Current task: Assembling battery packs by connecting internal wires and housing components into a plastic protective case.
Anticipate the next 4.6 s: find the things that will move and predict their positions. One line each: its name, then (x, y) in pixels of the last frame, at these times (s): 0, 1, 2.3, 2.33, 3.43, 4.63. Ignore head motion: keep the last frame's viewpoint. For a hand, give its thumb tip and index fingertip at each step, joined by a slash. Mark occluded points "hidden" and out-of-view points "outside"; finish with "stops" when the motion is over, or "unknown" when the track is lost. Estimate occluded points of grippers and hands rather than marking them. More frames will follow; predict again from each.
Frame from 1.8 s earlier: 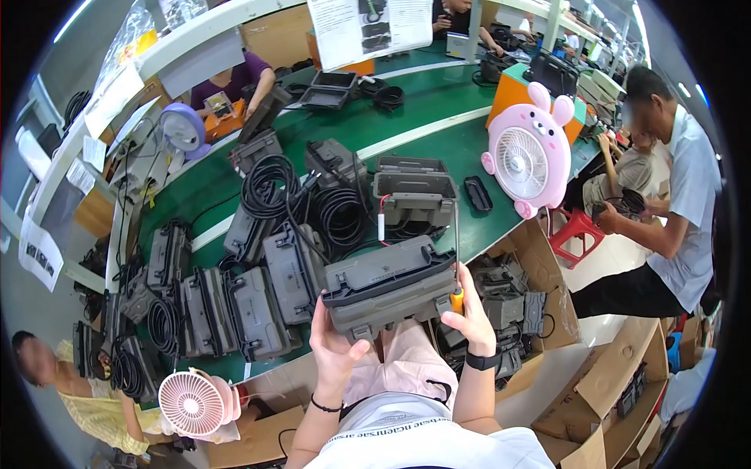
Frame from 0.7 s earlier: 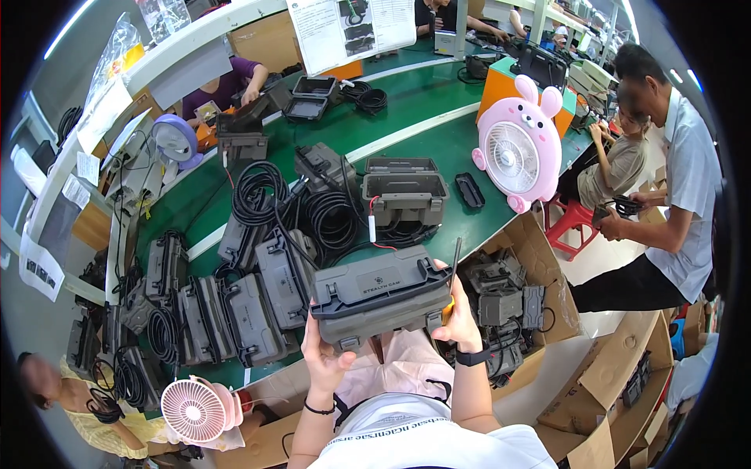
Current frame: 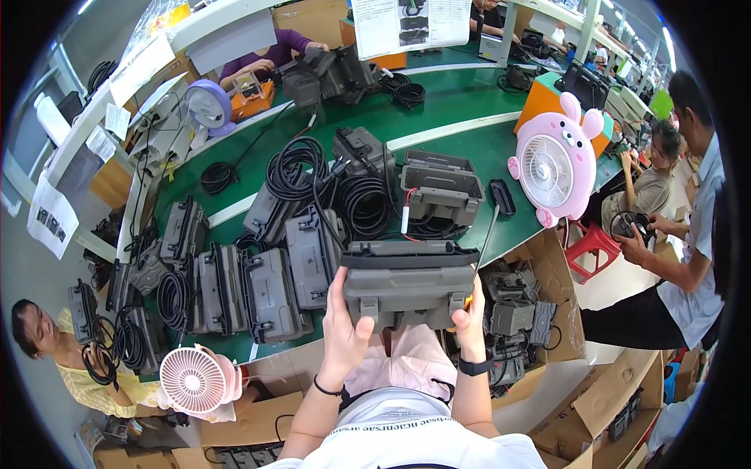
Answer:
gray plastic battery case: (408, 285) (407, 278) (406, 288) (407, 287) (389, 266) (389, 266)
coiled black cable: (296, 170) (296, 170) (288, 173) (290, 172) (425, 252) (426, 240)
left hand: (375, 319)/(339, 267) (402, 307)/(421, 278) (328, 197)/(295, 167) (329, 195)/(297, 167) (406, 289)/(431, 262) (425, 288)/(434, 271)
right hand: (452, 315)/(467, 261) (432, 300)/(463, 258) (435, 312)/(451, 267) (435, 311)/(452, 267) (436, 286)/(460, 266) (436, 290)/(449, 279)

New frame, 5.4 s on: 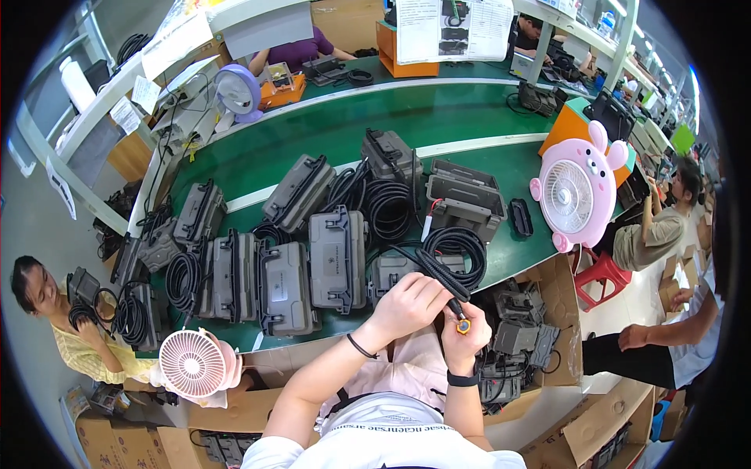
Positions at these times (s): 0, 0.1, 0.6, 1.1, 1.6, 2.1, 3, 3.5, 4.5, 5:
gray plastic battery case: (405, 274) (405, 274) (405, 274) (415, 296) (410, 313) (411, 320) (356, 299) (137, 206) (229, 200) (244, 216)
coiled black cable: (451, 261) (450, 261) (453, 268) (454, 287) (444, 324) (437, 354) (399, 361) (187, 227) (226, 191) (233, 186)
yellow-handled screwdriver: (464, 325) (465, 325) (492, 323) (485, 299) (486, 310) (490, 348) (498, 319) (434, 281) (423, 277) (419, 283)
left hand: (440, 301)/(446, 291) (440, 301)/(446, 291) (434, 313)/(444, 302) (414, 346)/(410, 339) (421, 373)/(409, 337) (426, 366)/(426, 363) (368, 381)/(360, 330) (190, 249)/(181, 233) (220, 188)/(226, 201) (185, 187)/(189, 188)
right hand: (443, 305)/(461, 304) (443, 305)/(461, 304) (463, 320)/(477, 305) (473, 303)/(492, 269) (461, 359)/(484, 288) (475, 379)/(486, 334) (484, 351)/(480, 326) (423, 278)/(421, 270) (410, 283)/(407, 279) (408, 287)/(406, 282)

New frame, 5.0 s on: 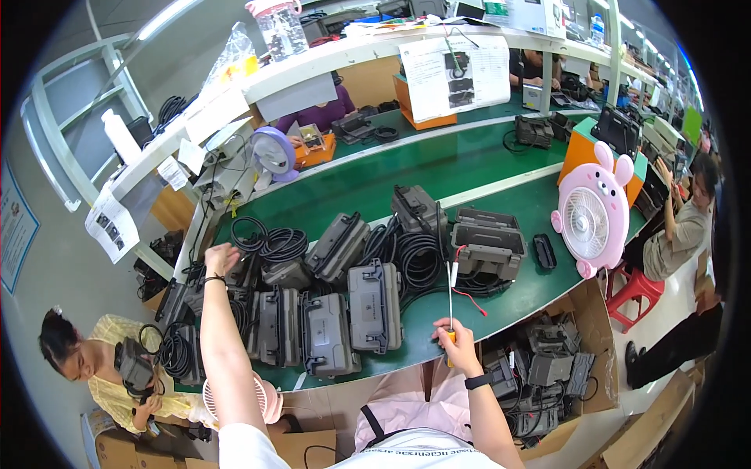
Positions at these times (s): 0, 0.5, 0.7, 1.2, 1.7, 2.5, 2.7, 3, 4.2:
yellow-handled screwdriver: (451, 325) (462, 323) (475, 329) (538, 332) (511, 332) (502, 330) stops
gray plastic battery case: (486, 245) (486, 245) (484, 242) (502, 269) (451, 325) (455, 319) stops
red wire with white connector: (454, 274) (454, 274) (454, 274) hidden hidden (443, 378) (440, 356) (438, 328) (442, 331)
left hand: (229, 241)/(232, 243) (423, 223)/(429, 215) (477, 261)/(484, 240) (484, 312)/(501, 293) (431, 367)/(452, 348) (428, 380)/(442, 369) (433, 364)/(432, 351) (428, 344)/(434, 331) (454, 363)/(453, 332)
right hand: (440, 329)/(438, 325) (452, 325)/(447, 318) (473, 325)/(468, 315) (542, 324)/(540, 313) (497, 333)/(502, 315) (483, 340)/(496, 314) stops

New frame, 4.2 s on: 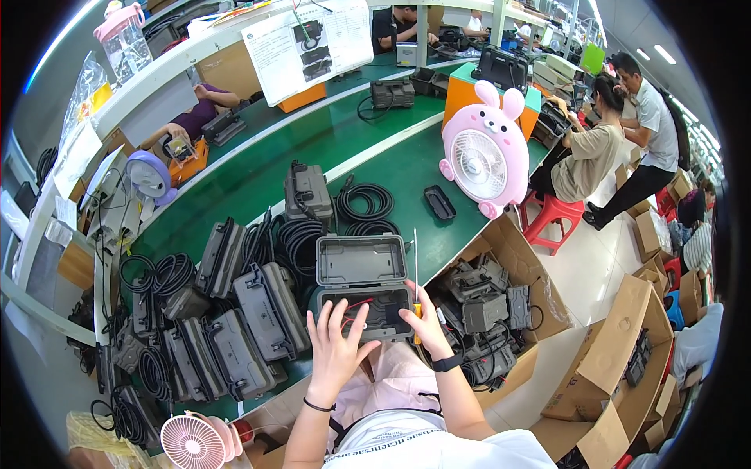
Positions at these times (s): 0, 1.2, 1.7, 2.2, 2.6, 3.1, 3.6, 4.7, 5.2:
yellow-handled screwdriver: (417, 294) (421, 300) (421, 297) (432, 288) (442, 293) (441, 279) (431, 276) (430, 273) (430, 280)
gray plastic battery case: (364, 295) (367, 303) (368, 303) (373, 308) (378, 312) (375, 301) (364, 302) stops
red wire with white connector: (351, 314) (354, 326) (354, 327) (355, 332) (356, 339) (360, 323) (354, 325) stops
left hand: (375, 342)/(361, 313) (350, 353)/(351, 334) (347, 352)/(348, 335) (344, 357)/(345, 341) (349, 361)/(348, 345) (359, 348)/(351, 329) (352, 348)/(335, 343) (355, 348)/(348, 339) (352, 350)/(348, 341)
right hand: (400, 313)/(405, 282) (403, 318)/(411, 285) (403, 315)/(412, 283) (412, 298)/(425, 270) (414, 301)/(434, 273) (418, 283)/(428, 265) (411, 289)/(419, 271) (420, 287)/(421, 278) (417, 289)/(418, 278)

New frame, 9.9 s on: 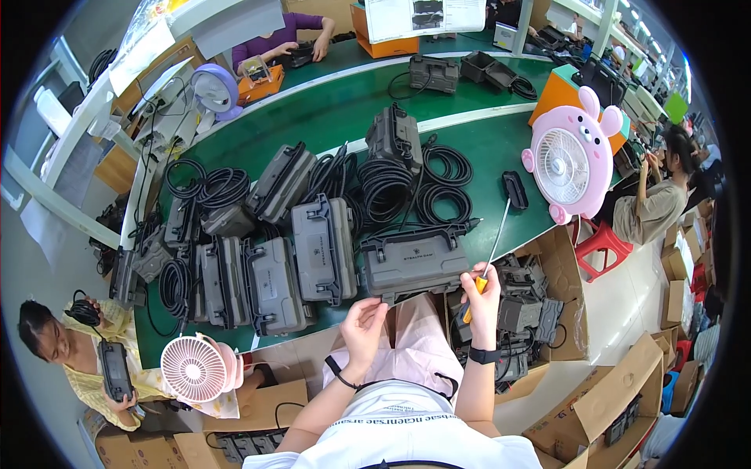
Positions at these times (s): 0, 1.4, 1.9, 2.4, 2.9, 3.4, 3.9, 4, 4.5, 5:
gray plastic battery case: (414, 263) (414, 264) (419, 266) (417, 266) (418, 265) (418, 265) (425, 265) (425, 260) (427, 254) (432, 263)
left hand: (383, 306)/(377, 300) (388, 309)/(385, 294) (402, 315)/(374, 282) (395, 311)/(370, 273) (396, 312)/(371, 274) (396, 311)/(372, 272) (402, 311)/(377, 270) (403, 307)/(376, 265) (402, 292)/(375, 251) (401, 288)/(377, 254)

